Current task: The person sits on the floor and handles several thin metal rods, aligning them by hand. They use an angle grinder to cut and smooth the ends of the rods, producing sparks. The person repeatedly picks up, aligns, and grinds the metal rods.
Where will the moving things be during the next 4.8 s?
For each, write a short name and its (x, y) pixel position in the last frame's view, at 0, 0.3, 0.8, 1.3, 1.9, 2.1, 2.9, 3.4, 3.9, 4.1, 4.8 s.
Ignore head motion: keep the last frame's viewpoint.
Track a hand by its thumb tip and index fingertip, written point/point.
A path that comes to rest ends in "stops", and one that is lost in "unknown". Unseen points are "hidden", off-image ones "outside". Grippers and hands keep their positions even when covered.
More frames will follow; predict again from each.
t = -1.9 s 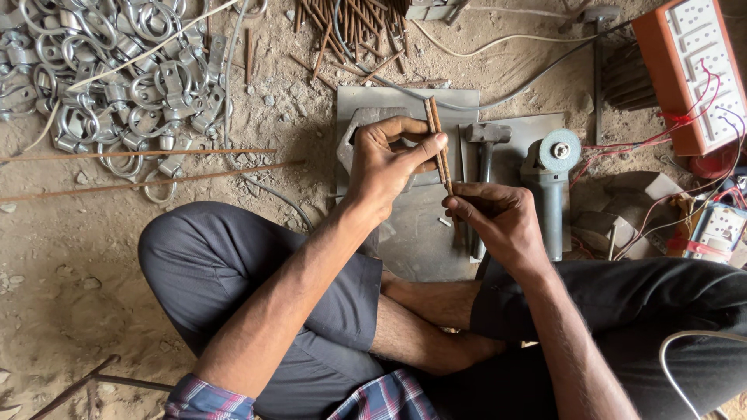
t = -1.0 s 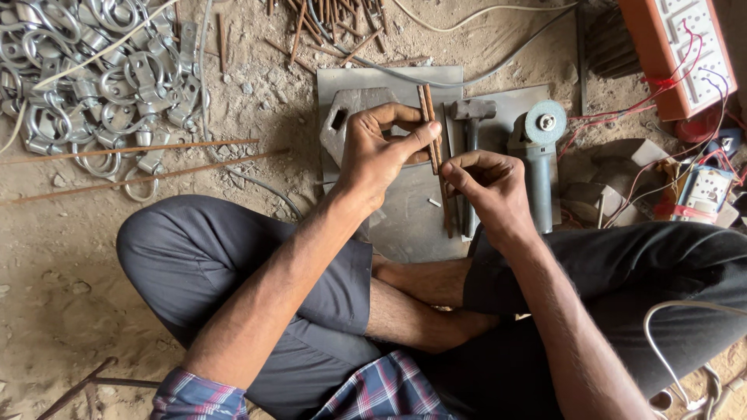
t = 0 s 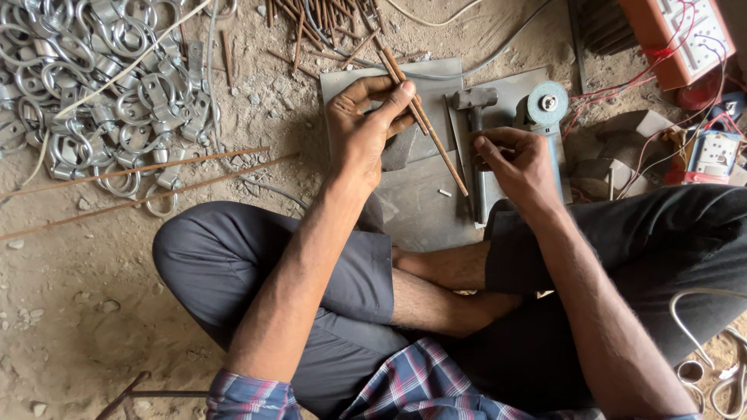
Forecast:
short rusty metal rod: (403, 93) (398, 93) (414, 105) (402, 103) (398, 83) (406, 84) (619, 195) (641, 204) (654, 207) (655, 211) (660, 218)
longer rusty metal rod: (426, 123) (417, 117) (430, 130) (416, 127) (423, 114) (432, 117) (632, 224) (648, 239) (660, 241) (662, 247) (668, 258)
small white chalk piece: (445, 192) (445, 192) (445, 192) (445, 192) hidden hidden (659, 279) (645, 270) (660, 264) (661, 263) (668, 270)
left hand: (409, 91)/(401, 85) (404, 90)/(396, 84) (419, 103)/(411, 97) (406, 99)/(399, 96) (402, 80)/(394, 75) (411, 84)/(403, 77) (627, 195)/(620, 191) (651, 204)/(644, 204) (662, 207)/(655, 202) (668, 208)/(661, 202) (671, 216)/(662, 211)
right hand: (477, 141)/(471, 136) (458, 161)/(451, 152) (445, 157)/(440, 155) (450, 159)/(450, 152) (445, 189)/(453, 175) (485, 148)/(493, 139) (673, 283)/(684, 284) (661, 267)/(670, 276) (670, 269)/(677, 272) (669, 266)/(676, 275) (669, 274)/(678, 284)

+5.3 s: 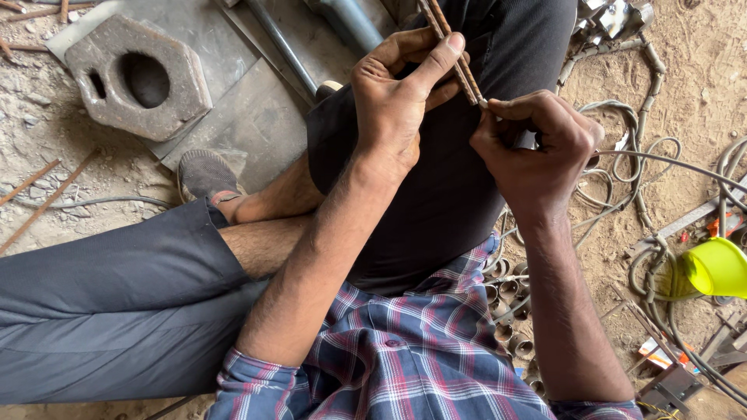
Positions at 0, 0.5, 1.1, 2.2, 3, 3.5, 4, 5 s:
short rusty metal rod: (447, 51) (450, 56) (462, 66) (438, 59) (435, 60) (436, 59) (429, 57) outside
longer rusty metal rod: (475, 91) (477, 92) (485, 102) (465, 93) (462, 95) (464, 95) (459, 93) (80, 29)
left hand: (451, 44)/(448, 37) (458, 44)/(450, 45) (466, 56)/(458, 54) (445, 49)/(439, 47) (440, 49)/(435, 49) (440, 48)/(435, 47) (435, 51)/(428, 50) outside
right hand: (491, 105)/(499, 114) (489, 122)/(501, 121) (499, 123)/(508, 120) (483, 115)/(492, 114) (473, 119)/(482, 119) (476, 115)/(486, 116) (487, 104)/(493, 104) (167, 47)/(169, 36)

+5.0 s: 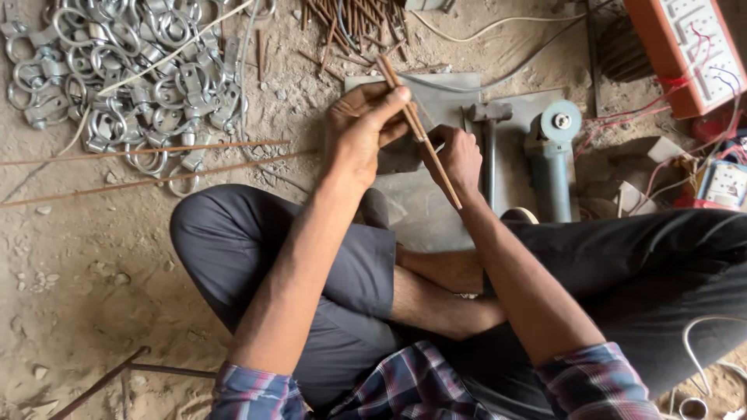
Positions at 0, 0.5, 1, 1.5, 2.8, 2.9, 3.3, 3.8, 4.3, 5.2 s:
short rusty metal rod: (399, 100) (419, 114) (443, 147) (440, 133) (467, 187) stops
longer rusty metal rod: (423, 133) (431, 147) (445, 173) (463, 164) (489, 146) stops
left hand: (401, 99)/(395, 95) (425, 114)/(419, 109) (452, 151)/(442, 143) (446, 140)/(441, 131) (475, 188)/(471, 180) stops
right hand: (424, 146)/(430, 140) (467, 156)/(457, 153) (456, 166)/(456, 160) (472, 154)/(469, 150) (505, 126)/(501, 130) (504, 126)/(501, 130) (501, 126)/(497, 133) (500, 127)/(498, 132) stops

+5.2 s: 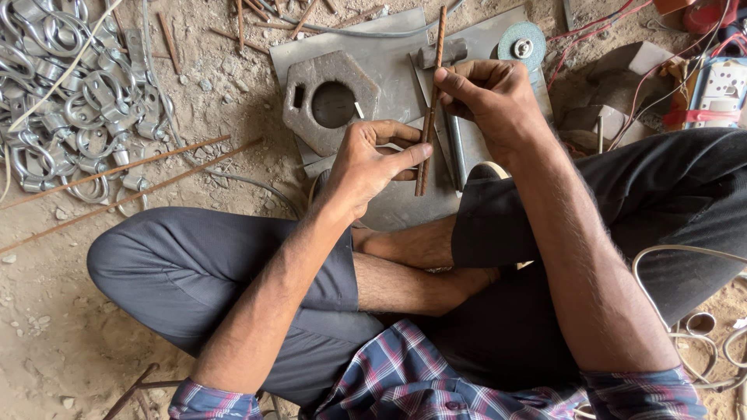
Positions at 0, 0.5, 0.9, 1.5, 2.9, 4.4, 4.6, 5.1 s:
short rusty metal rod: (423, 153) (422, 152) (422, 151) (417, 149) (364, 87) (394, 111) (375, 98) (330, 108)
longer rusty metal rod: (433, 100) (434, 100) (434, 98) (431, 92) (391, 129) (417, 86) (427, 79) (442, 68)
left hand: (428, 151)/(425, 142) (428, 150)/(425, 143) (428, 150)/(425, 141) (423, 148)/(420, 138) (368, 88)/(360, 74) (397, 112)/(394, 102) (379, 106)/(372, 100) (318, 104)/(323, 108)
right hand: (441, 78)/(444, 84) (442, 77)/(443, 83) (442, 78)/(444, 85) (441, 87)/(440, 90) (395, 138)/(402, 135) (430, 83)/(426, 89) (440, 78)/(438, 85) (454, 68)/(448, 73)

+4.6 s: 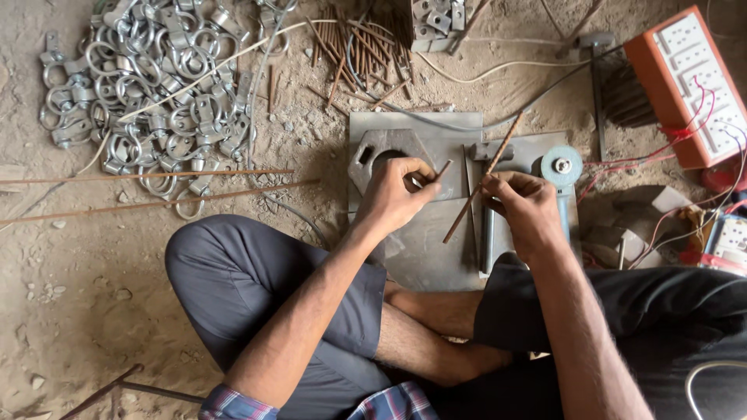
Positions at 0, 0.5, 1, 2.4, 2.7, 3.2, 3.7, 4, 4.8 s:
short rusty metal rod: (434, 181) (384, 180) (325, 189) stops
longer rusty metal rod: (483, 177) (496, 174) (482, 179) (401, 161) (402, 153) (406, 170) (401, 168) (382, 180) (382, 180)
angle grinder: (559, 197) (559, 197) (559, 197) (550, 195) (556, 192) (556, 199) (555, 194) (565, 187) (478, 125)
left hand: (437, 187)/(432, 182) (376, 174)/(379, 179) (423, 184)/(420, 175) (397, 181)/(387, 171) (398, 174)/(391, 161) (416, 187)/(414, 176) (414, 182)/(415, 176) (355, 138)/(335, 128) (537, 183)/(533, 157)
right hand: (490, 179)/(486, 184) (503, 174)/(496, 177) (483, 178)/(478, 182) (536, 200)/(584, 205) (533, 211)/(571, 205) (525, 217)/(560, 210) (528, 213)/(563, 205) (533, 206)/(571, 198) (462, 161)/(515, 117)

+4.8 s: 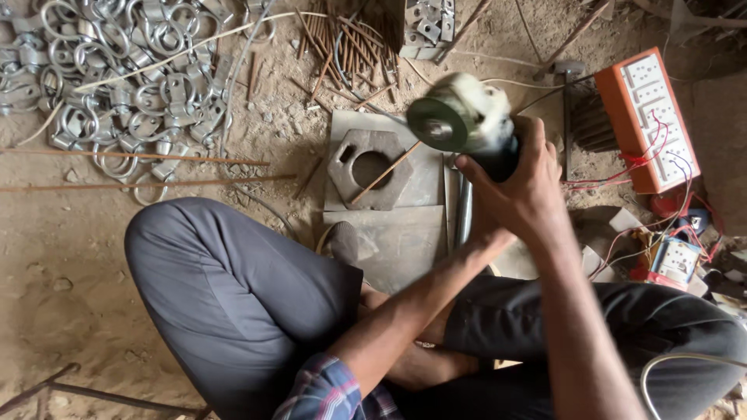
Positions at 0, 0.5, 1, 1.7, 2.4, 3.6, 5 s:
longer rusty metal rod: (386, 173) (386, 173) (386, 173) (406, 197) (401, 170) stops
angle grinder: (482, 134) (495, 133) (574, 105) (604, 109) (472, 153) (462, 159) (465, 165)
left hand: (535, 194)/(528, 170) (544, 211)/(535, 185) (570, 202)/(574, 156) (388, 200)/(380, 182) (392, 176)/(383, 173) (389, 172)/(384, 164) (395, 174)/(389, 167)
right hand: (470, 167)/(520, 129) (532, 142)/(538, 126) (557, 147)/(584, 113) (567, 155)/(646, 121) (462, 179)/(493, 152) (453, 186)/(484, 161) (454, 189)/(482, 163)

